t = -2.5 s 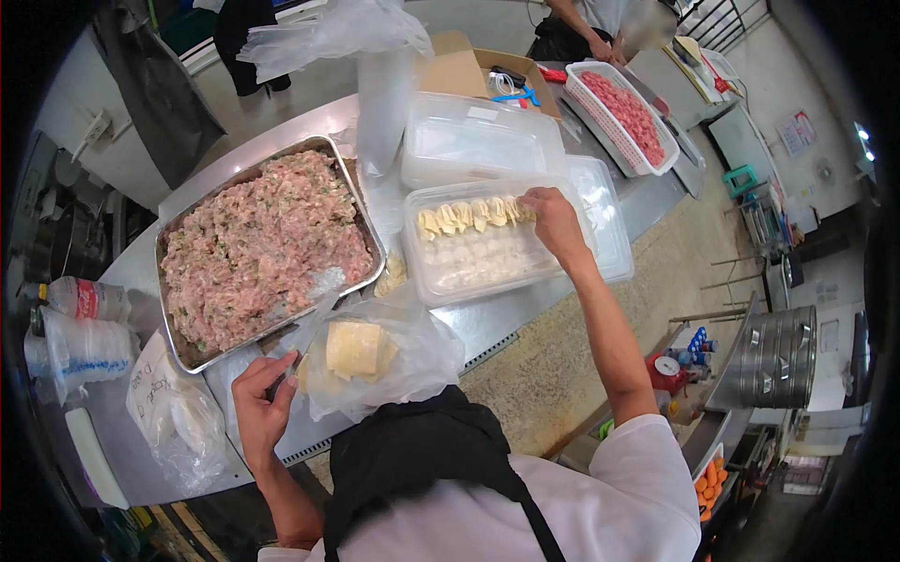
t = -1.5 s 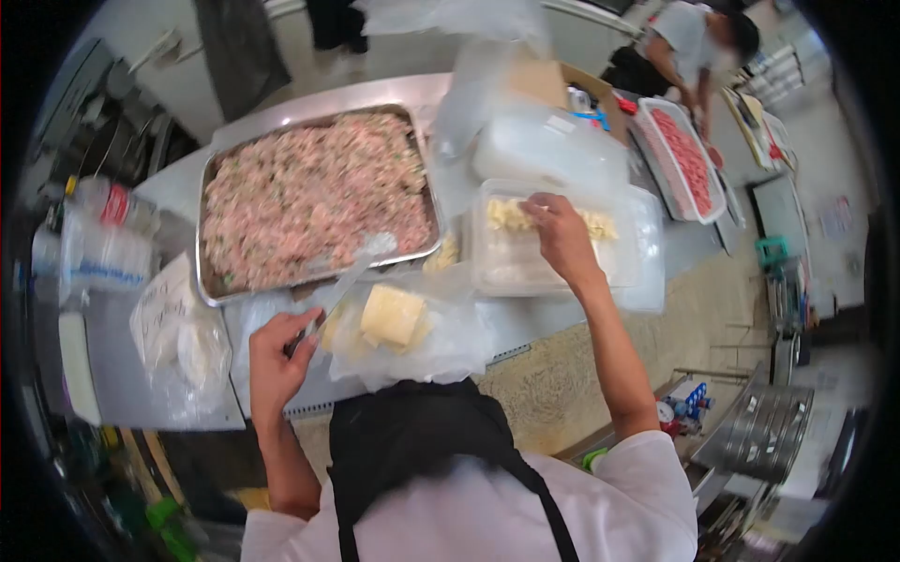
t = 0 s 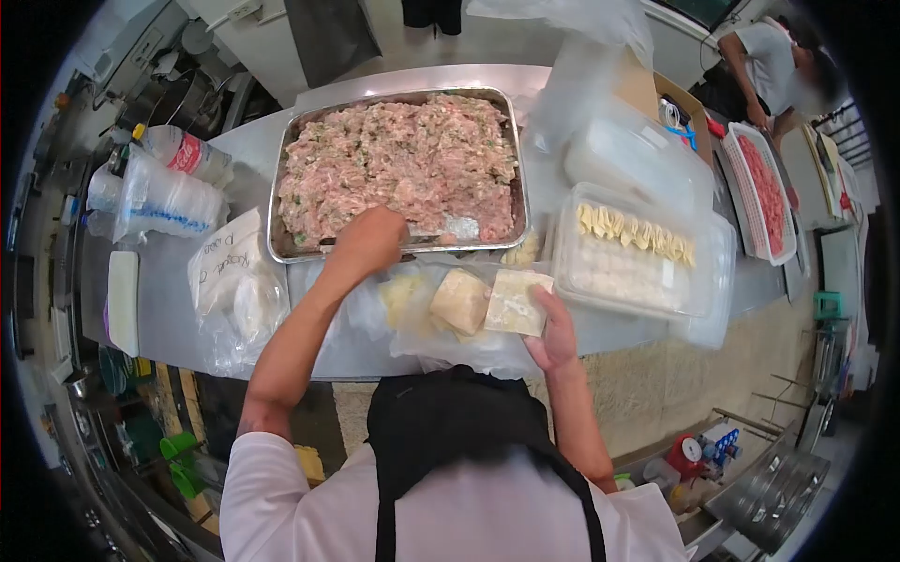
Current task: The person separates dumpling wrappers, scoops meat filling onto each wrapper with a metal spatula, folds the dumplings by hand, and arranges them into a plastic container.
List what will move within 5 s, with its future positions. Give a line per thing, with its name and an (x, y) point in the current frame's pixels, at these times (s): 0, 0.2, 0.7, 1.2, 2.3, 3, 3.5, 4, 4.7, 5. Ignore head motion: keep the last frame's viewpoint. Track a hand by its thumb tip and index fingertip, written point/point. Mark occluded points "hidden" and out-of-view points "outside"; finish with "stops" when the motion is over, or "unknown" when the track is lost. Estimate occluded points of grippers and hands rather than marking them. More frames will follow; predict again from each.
metal spatula: (401, 237) (412, 236) (443, 268) (464, 262) (420, 256) (416, 259) (395, 266) (378, 241) (415, 236) (424, 237)
yellow dumpling wrapper: (517, 302) (514, 289) (504, 250) (501, 237) (670, 249) (586, 228) (586, 234) stops
yellow dumpling wrapper: hidden hidden hidden hidden hidden hidden hidden (453, 287) (459, 284) (472, 296)
left hand: (387, 241)/(390, 238) (393, 237)/(404, 234) (410, 301)/(421, 285) (433, 291)/(445, 277) (391, 304)/(397, 278) (388, 306)/(392, 284) (375, 306)/(377, 280) (360, 276)/(366, 256) (392, 238)/(397, 235) (403, 240)/(414, 235)
right hand: (544, 282)/(515, 274) (535, 274)/(516, 264) (521, 233)/(502, 220) (524, 229)/(496, 210) (664, 224)/(646, 244) (585, 237)/(604, 224) (579, 242)/(593, 229) (457, 302)/(459, 299) (461, 310)/(462, 309) (488, 289)/(490, 288)

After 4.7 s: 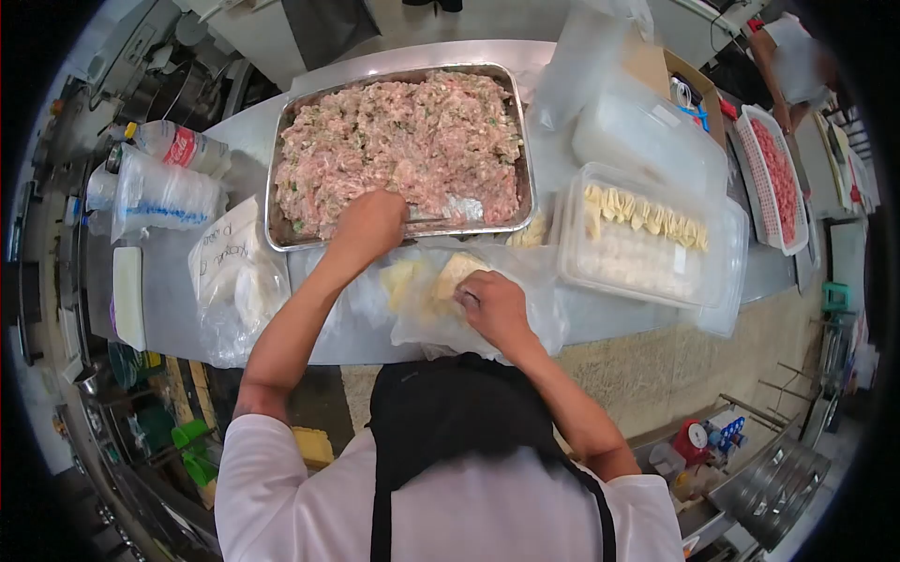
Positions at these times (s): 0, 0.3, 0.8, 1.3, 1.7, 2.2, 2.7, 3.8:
metal spatula: (415, 221) (424, 221) (411, 211) (439, 237) (474, 254) (471, 240) (407, 220) (414, 234)
yellow dumpling wrapper: (461, 270) (474, 283) (523, 277) (512, 248) (517, 232) (507, 210) (583, 259) (590, 235)
left hand: (390, 223)/(396, 220) (402, 224)/(414, 219) (399, 209)/(407, 202) (412, 250)/(429, 240) (433, 278)/(442, 266) (432, 275)/(445, 262) (363, 275)/(373, 250) (379, 280)/(387, 254)
right hand: (463, 297)/(465, 296) (491, 276)/(493, 275) (545, 265)/(521, 250) (548, 237)/(520, 219) (543, 225)/(516, 206) (520, 254)/(519, 214) (563, 242)/(551, 258) (588, 242)/(615, 218)

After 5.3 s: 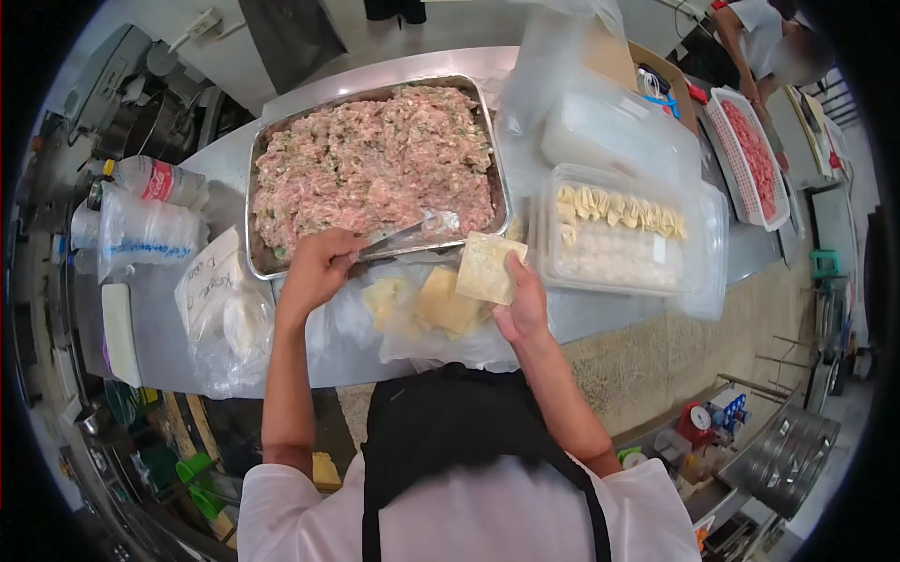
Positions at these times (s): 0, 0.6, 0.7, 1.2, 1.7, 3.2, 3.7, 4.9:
metal spatula: (391, 236) (416, 248) (444, 256) (455, 268) (457, 280) (390, 248) (378, 261) (436, 227)
yellow dumpling wrapper: (491, 268) (492, 264) (479, 257) (511, 243) (482, 251) (563, 254) stops
left hand: (350, 257)/(366, 246) (385, 265)/(403, 252) (403, 273)/(422, 263) (419, 304)/(434, 290) (412, 315)/(432, 296) (361, 297)/(367, 270) (366, 296)/(365, 264) (419, 225)/(426, 220)
right hand: (513, 251)/(494, 241) (523, 248)/(497, 235) (512, 240)/(484, 228) (527, 229)/(502, 215) (471, 267)/(485, 223) (566, 266)/(588, 226) (443, 315)/(447, 306) (459, 282)/(459, 275)

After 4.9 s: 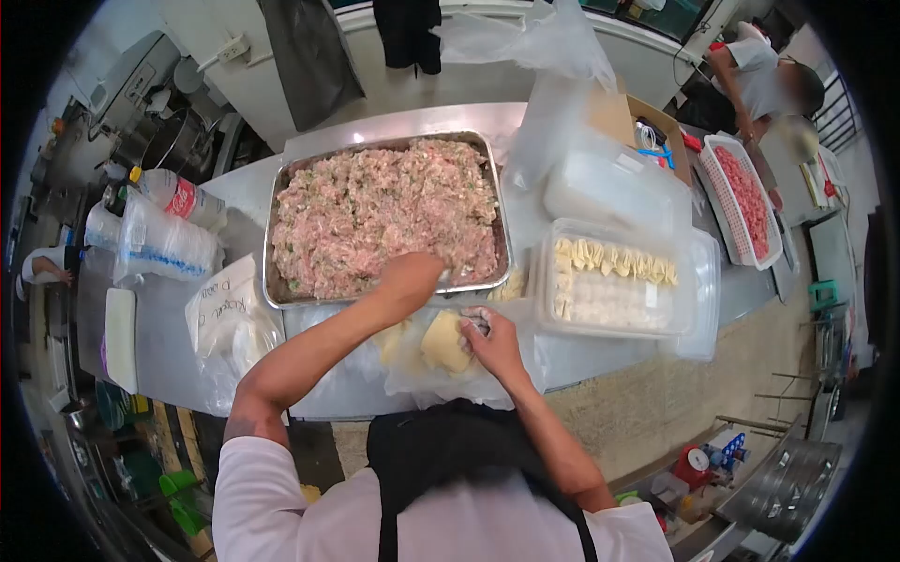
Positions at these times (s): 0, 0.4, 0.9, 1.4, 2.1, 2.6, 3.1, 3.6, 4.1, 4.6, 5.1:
metal spatula: (444, 273) (438, 228) hidden hidden hidden (409, 195) (395, 213) (391, 231) (387, 248) (373, 234) (360, 221)
left hand: (429, 270)/(435, 266) (428, 233)/(425, 233) (422, 183)/(419, 185) (385, 165)/(381, 167) (374, 163)/(372, 165) (382, 198)/(385, 196) (362, 213)/(370, 209) (385, 277)/(384, 273) (379, 273)/(376, 274) (372, 269)/(365, 266) (363, 186)/(361, 188)
right hand: (463, 324)/(463, 318) (480, 294)/(470, 286) (480, 305)/(468, 290) (485, 318)/(471, 290) (488, 323)/(470, 290) (488, 322)/(471, 291) (487, 323)/(471, 290) (489, 321)/(470, 289) stops

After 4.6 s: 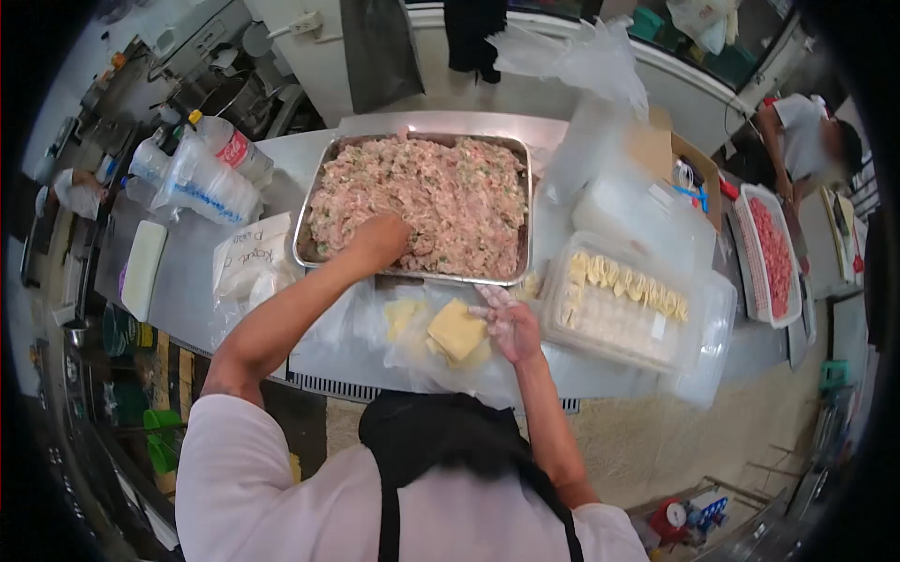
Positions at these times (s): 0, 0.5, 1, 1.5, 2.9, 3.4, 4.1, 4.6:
metal spatula: (406, 213) (397, 200) (403, 187) (409, 173) (426, 211) (380, 294) (357, 287) (397, 264)
yellow dumpling wrapper: (457, 327) (457, 327) (457, 327) (457, 327) (457, 327) (457, 327) (450, 321) (498, 325)
left hand: (398, 244)/(393, 241) (406, 169)/(403, 170) (377, 125)/(377, 121) (383, 166)/(385, 163) (401, 226)/(414, 223) (359, 338)/(371, 306) (331, 314)/(344, 293) (364, 280)/(386, 265)
right hand: (503, 308)/(487, 280) (502, 312)/(485, 282) (502, 310)/(485, 283) (503, 314)/(487, 285) (501, 312)/(487, 284) (496, 318)/(486, 294) (452, 324)/(459, 323) (506, 306)/(502, 302)

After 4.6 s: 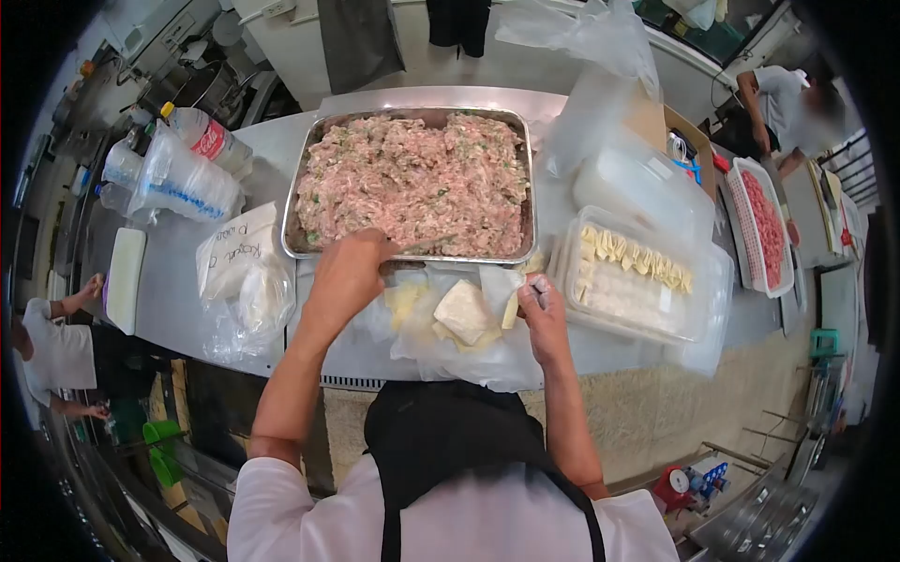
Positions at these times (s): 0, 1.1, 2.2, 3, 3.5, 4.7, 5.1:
metal spatula: (404, 250) (431, 239) (475, 264) (452, 251) (479, 286) (465, 249) (445, 239)
yellow dumpling wrapper: (510, 306) (518, 309) (523, 261) (526, 289) (520, 272) (522, 290) (521, 294)
left hand: (368, 270)/(391, 252) (412, 244)/(421, 239) (431, 287)/(447, 276) (430, 249)/(443, 248) (423, 293)/(446, 286) (438, 253)/(461, 248) (411, 239)/(435, 234)
right hand: (521, 287)/(515, 283) (541, 298)/(523, 284) (542, 250)/(521, 233) (550, 278)/(532, 261) (547, 267)/(524, 252) (550, 286)/(533, 268) (550, 287)/(532, 271)

